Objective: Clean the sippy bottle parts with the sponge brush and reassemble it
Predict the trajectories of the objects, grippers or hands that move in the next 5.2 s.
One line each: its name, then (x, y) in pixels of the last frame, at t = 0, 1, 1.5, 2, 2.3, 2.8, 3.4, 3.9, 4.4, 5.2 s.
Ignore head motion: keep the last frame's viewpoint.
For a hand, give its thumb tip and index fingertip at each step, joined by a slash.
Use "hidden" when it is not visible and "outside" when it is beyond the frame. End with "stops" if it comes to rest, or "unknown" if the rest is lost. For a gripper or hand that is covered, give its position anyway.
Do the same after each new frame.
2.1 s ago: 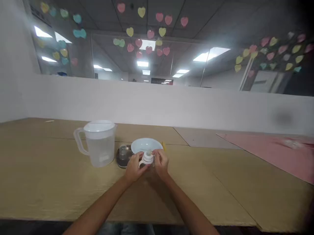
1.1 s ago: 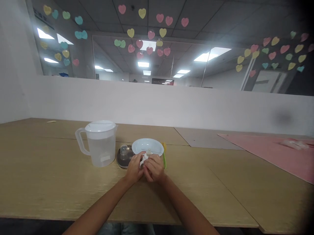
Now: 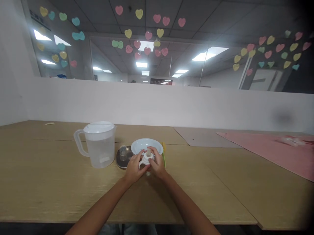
clear dome bottle cap: (123, 152) (123, 152) (123, 152) (123, 151) (122, 152) (144, 150) (147, 154) stops
left hand: (149, 164)/(144, 150) (147, 163)/(143, 150) (147, 164)/(144, 151) (128, 152)/(129, 146) (127, 155)/(127, 148) (141, 157)/(142, 151) (142, 159)/(140, 147) (143, 160)/(142, 148) stops
right hand: (149, 158)/(148, 148) (146, 157)/(150, 149) (146, 158)/(150, 152) (146, 158)/(152, 156) (145, 158)/(151, 155) (147, 160)/(153, 144) (145, 159)/(150, 148) (146, 159)/(151, 150) stops

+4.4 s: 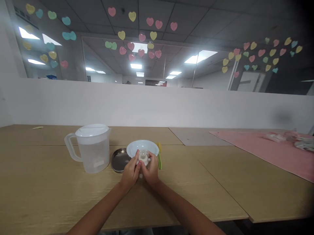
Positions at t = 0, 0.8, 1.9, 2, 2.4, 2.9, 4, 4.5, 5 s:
clear dome bottle cap: (143, 155) (143, 155) (144, 155) (144, 155) (144, 153) (143, 154) (157, 143) (151, 149) (141, 151)
left hand: (139, 162)/(138, 150) (139, 163)/(139, 151) (140, 165)/(139, 151) (140, 165)/(139, 151) (140, 164)/(139, 151) (141, 166)/(138, 149) (144, 167)/(142, 153) stops
right hand: (142, 161)/(147, 152) (142, 161)/(147, 152) (146, 159)/(145, 149) (146, 159)/(145, 149) (146, 159)/(146, 148) (144, 160)/(147, 148) (155, 149)/(160, 141) (152, 152)/(151, 142) (153, 150)/(148, 149)

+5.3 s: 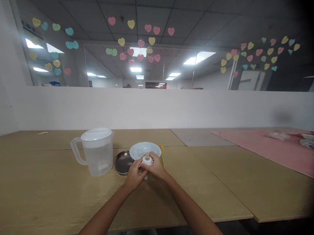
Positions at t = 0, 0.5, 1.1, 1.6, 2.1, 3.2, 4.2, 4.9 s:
white screw collar ring: (147, 161) (147, 159) (154, 150) (152, 152) (156, 148) (164, 146) (156, 152) (157, 153)
translucent silicone nipple: (147, 157) (147, 156) (156, 145) (153, 148) (159, 144) (169, 145) (156, 149) (158, 150)
right hand: (142, 164)/(144, 157) (153, 154)/(153, 146) (151, 152)/(151, 146) (149, 156)/(150, 147) (154, 152)/(156, 144) (163, 146)/(166, 144) (155, 154)/(153, 147) (157, 155)/(155, 148)

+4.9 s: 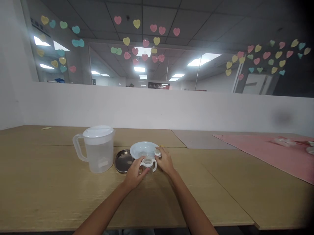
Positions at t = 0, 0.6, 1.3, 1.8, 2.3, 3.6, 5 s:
white screw collar ring: (158, 153) (158, 152) (165, 151) (157, 155) (158, 155) (152, 147) (145, 155)
translucent silicone nipple: (158, 150) (159, 148) (167, 147) (157, 152) (158, 153) (152, 145) (144, 154)
left hand: (148, 168)/(146, 157) (148, 168)/(146, 157) (148, 168)/(146, 157) (148, 168)/(146, 157) (148, 168)/(146, 157) (148, 168)/(146, 156) (137, 163)/(135, 152)
right hand: (157, 155)/(155, 148) (157, 153)/(156, 149) (165, 149)/(163, 148) (158, 156)/(155, 151) (158, 156)/(154, 153) (150, 153)/(149, 147) (145, 155)/(143, 152)

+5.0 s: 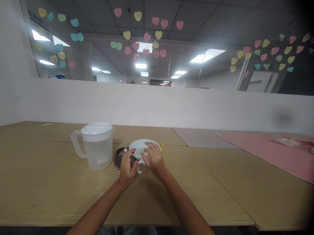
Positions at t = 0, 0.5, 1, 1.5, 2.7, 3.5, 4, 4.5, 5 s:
white screw collar ring: (145, 153) (139, 158) (141, 156) (138, 160) (139, 165) (158, 146) (158, 151) (154, 152) (150, 152)
translucent silicone nipple: (144, 151) (140, 154) (137, 156) (134, 158) (136, 160) (132, 152) hidden hidden hidden
left hand: (137, 161)/(135, 150) (136, 161)/(135, 158) (136, 157)/(136, 156) (132, 158)/(133, 156) (135, 158)/(135, 158) (134, 154)/(134, 148) (136, 155)/(135, 154) (136, 156)/(138, 154) (136, 157)/(139, 151)
right hand: (145, 153)/(143, 150) (138, 161)/(133, 157) (140, 158)/(134, 154) (136, 162)/(133, 157) (137, 160)/(136, 156) (154, 145)/(160, 142) (153, 149)/(157, 149) (154, 151)/(157, 150) (156, 150)/(156, 152)

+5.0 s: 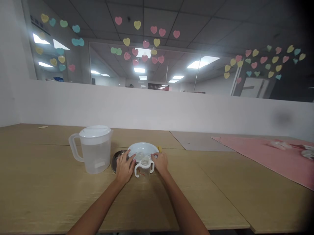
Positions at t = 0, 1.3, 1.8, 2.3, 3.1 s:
translucent lidded plastic pitcher: (96, 149) (97, 147) (103, 143) (111, 145) (115, 147)
left hand: (134, 160)/(136, 154) (107, 158)/(86, 150) (107, 157)/(87, 147) (109, 158)/(95, 146) (109, 159)/(102, 146)

